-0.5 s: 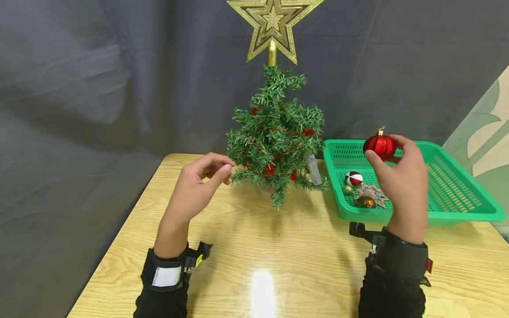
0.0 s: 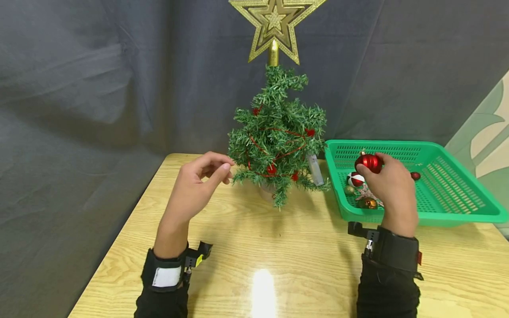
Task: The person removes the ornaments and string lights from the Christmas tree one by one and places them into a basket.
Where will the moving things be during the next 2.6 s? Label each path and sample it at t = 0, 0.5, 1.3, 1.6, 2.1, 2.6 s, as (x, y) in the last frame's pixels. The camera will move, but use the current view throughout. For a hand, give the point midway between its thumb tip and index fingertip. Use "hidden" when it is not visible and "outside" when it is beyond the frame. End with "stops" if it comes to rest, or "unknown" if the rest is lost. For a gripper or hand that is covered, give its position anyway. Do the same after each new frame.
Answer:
large red ribbed ball ornament: (369, 165) (355, 200) stops
left hand: (238, 167) (239, 167) (241, 169) (237, 166) (234, 149) (243, 77)
right hand: (374, 159) (374, 156) (350, 146) (343, 144) (335, 117) (314, 62)

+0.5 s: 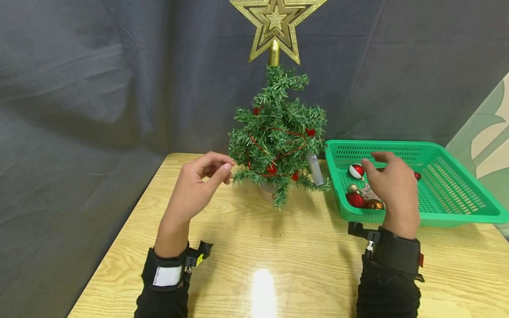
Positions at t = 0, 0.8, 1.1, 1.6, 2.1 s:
left hand: (239, 167) (241, 168) (237, 166) (235, 149) (244, 76)
right hand: (374, 156) (350, 146) (344, 144) (335, 117) (315, 62)

